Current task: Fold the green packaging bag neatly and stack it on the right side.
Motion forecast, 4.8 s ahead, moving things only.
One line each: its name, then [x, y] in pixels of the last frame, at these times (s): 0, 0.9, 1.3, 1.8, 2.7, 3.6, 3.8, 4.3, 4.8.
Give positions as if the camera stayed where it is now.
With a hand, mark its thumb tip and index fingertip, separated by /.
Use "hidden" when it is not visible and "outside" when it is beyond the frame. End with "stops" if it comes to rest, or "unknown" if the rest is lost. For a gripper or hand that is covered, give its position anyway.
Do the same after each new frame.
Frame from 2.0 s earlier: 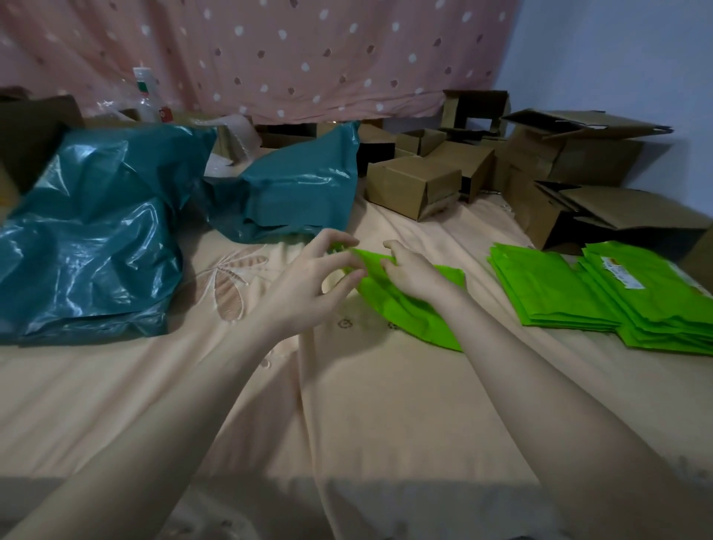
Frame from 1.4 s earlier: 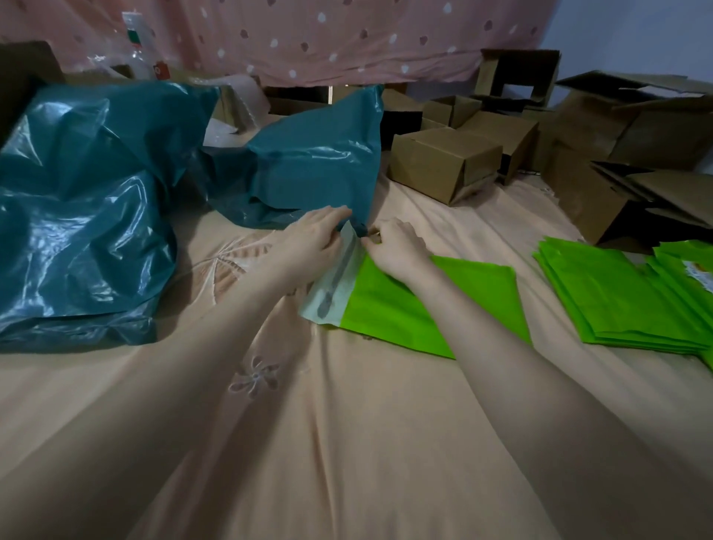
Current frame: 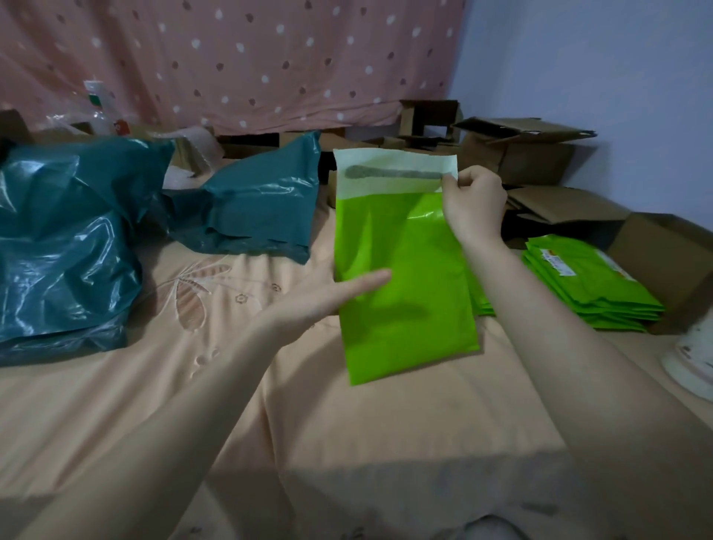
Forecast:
bright green packaging bag: [403, 267] [378, 319] [374, 317] [373, 321] [375, 332] [379, 329] [381, 332] [376, 300] [382, 300]
left hand: [391, 270]/[383, 246] [349, 299]/[320, 255] [375, 329]/[375, 303] [374, 331]/[354, 301] [365, 286]/[352, 260] [333, 304]/[312, 278] [341, 309]/[330, 295] [328, 274]/[335, 268] [361, 305]/[357, 286]
right hand: [449, 171]/[448, 188] [413, 306]/[436, 284] [381, 333]/[380, 306] [379, 334]/[392, 302] [371, 285]/[387, 263] [395, 322]/[426, 298] [396, 324]/[428, 298] [389, 301]/[431, 275] [413, 306]/[413, 270]

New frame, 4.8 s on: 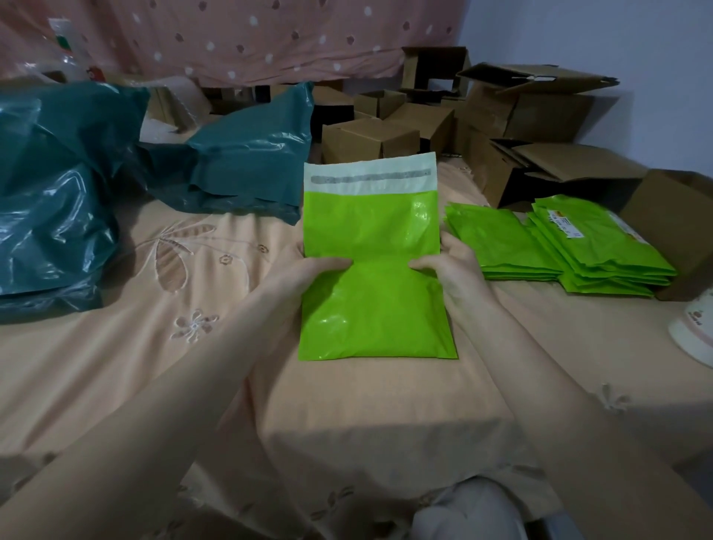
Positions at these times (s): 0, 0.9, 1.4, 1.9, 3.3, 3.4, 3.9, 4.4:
bright green packaging bag: [374, 262] [363, 279] [369, 299] [368, 297] [364, 298] [364, 296] [369, 279] [368, 273]
left hand: [352, 266]/[348, 247] [324, 229]/[322, 225] unknown
right hand: [407, 269]/[408, 230] [421, 233]/[421, 219] [419, 259]/[411, 268] [397, 289]/[412, 270] [387, 294]/[383, 248] [374, 290]/[383, 256] [374, 270]/[382, 246] [335, 303]/[337, 287]

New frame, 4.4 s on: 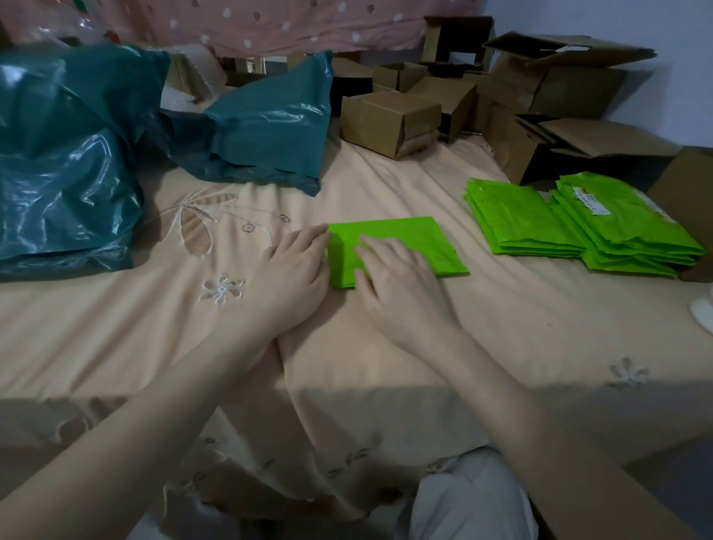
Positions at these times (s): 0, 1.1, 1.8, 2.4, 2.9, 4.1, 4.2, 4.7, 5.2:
bright green packaging bag: [392, 243] [389, 237] [388, 239] [385, 240] [385, 241] [424, 232] [446, 222] [515, 197] [498, 227]
left hand: [328, 255]/[332, 229] [359, 290]/[360, 264] [359, 288]/[353, 279] [358, 286]/[353, 276] [363, 296]/[355, 272] [383, 181]/[355, 178] [418, 199]/[383, 191] [507, 201]/[503, 172] [518, 202]/[508, 176]
right hand: [359, 271]/[359, 257] [362, 285]/[364, 270] [396, 272]/[405, 256] [423, 266]/[435, 247] [426, 263]/[445, 257] [466, 239]/[488, 216] [487, 228]/[511, 210] [563, 197]/[564, 183] [508, 196]/[512, 178]

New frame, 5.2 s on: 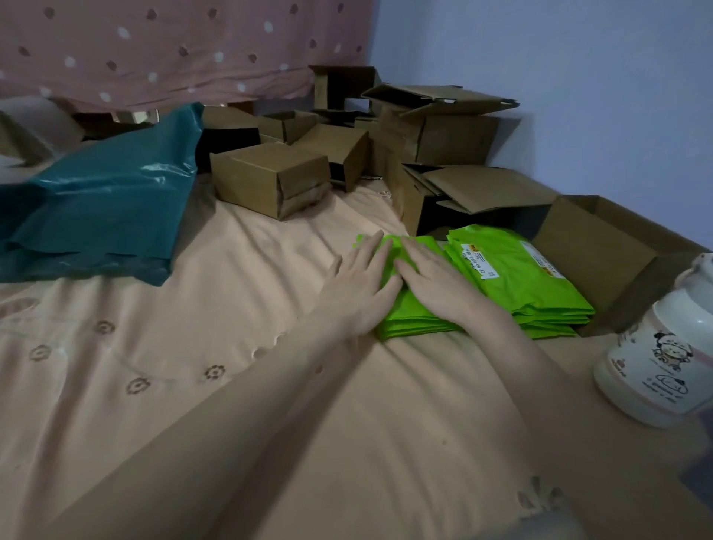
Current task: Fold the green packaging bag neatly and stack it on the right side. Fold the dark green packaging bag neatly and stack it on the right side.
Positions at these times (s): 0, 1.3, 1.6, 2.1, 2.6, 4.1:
dark green packaging bag: [100, 209] [100, 209] [100, 209] [84, 197] [16, 216] outside
left hand: [400, 273]/[391, 238] [207, 250]/[192, 193] [80, 289]/[63, 243] [83, 293]/[66, 243] [60, 234]/[72, 208] unknown
right hand: [395, 260]/[400, 237] [286, 220]/[293, 199] [171, 253]/[185, 225] [141, 248]/[147, 239] [137, 173]/[118, 167] unknown

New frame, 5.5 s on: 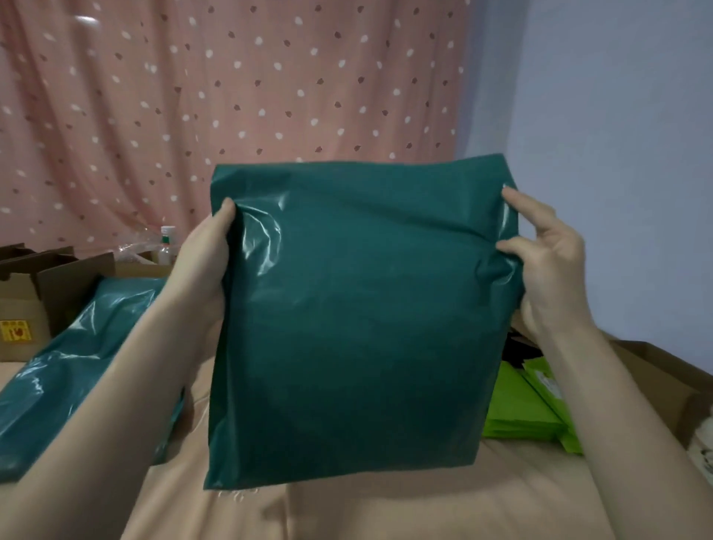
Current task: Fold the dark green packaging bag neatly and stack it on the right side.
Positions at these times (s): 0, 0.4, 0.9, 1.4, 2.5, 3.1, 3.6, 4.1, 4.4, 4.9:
dark green packaging bag: [362, 317] [349, 400] [336, 443] [337, 441] [336, 437] [334, 441] [339, 439] [335, 430] stops
left hand: [239, 202]/[263, 211] [263, 315]/[264, 300] [258, 369]/[265, 345] [272, 355]/[268, 335] [314, 446]/[301, 409] [307, 452]/[275, 419] [333, 365]/[330, 342] [337, 358]/[335, 340] [333, 361]/[327, 344] [321, 356]/[301, 339]
right hand: [498, 246]/[500, 190] [427, 337]/[434, 298] [404, 385]/[404, 344] [388, 371]/[396, 348] [365, 444]/[375, 410] [373, 448]/[404, 411] [352, 373]/[357, 346] [339, 364]/[345, 342] [346, 361]/[354, 345] [365, 353]/[379, 339]

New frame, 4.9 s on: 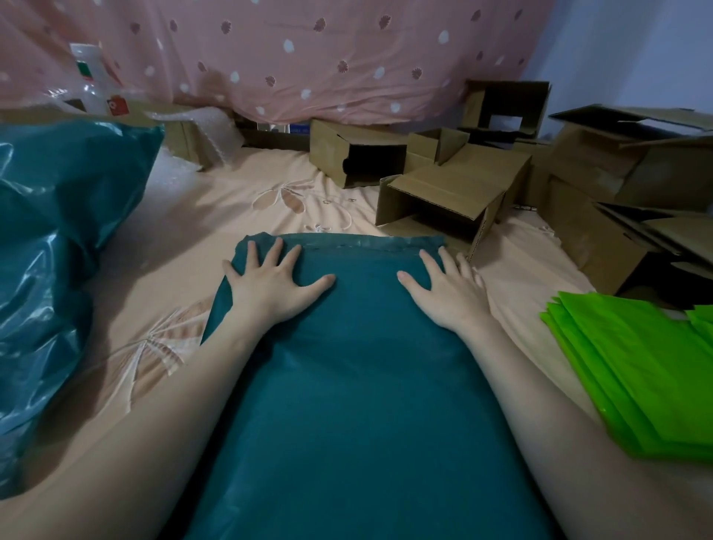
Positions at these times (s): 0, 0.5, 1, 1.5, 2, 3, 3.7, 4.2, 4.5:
dark green packaging bag: [356, 384] [356, 389] [353, 391] [368, 425] [376, 511] outside outside outside outside
left hand: [332, 274]/[301, 243] [255, 254]/[235, 232] [244, 230]/[233, 215] [206, 281]/[197, 271] [131, 382]/[158, 432] outside outside outside outside
right hand: [401, 272]/[422, 248] [439, 275]/[456, 248] [457, 283]/[461, 265] [504, 312]/[513, 316] [566, 374]/[530, 394] outside outside outside outside/[557, 537]

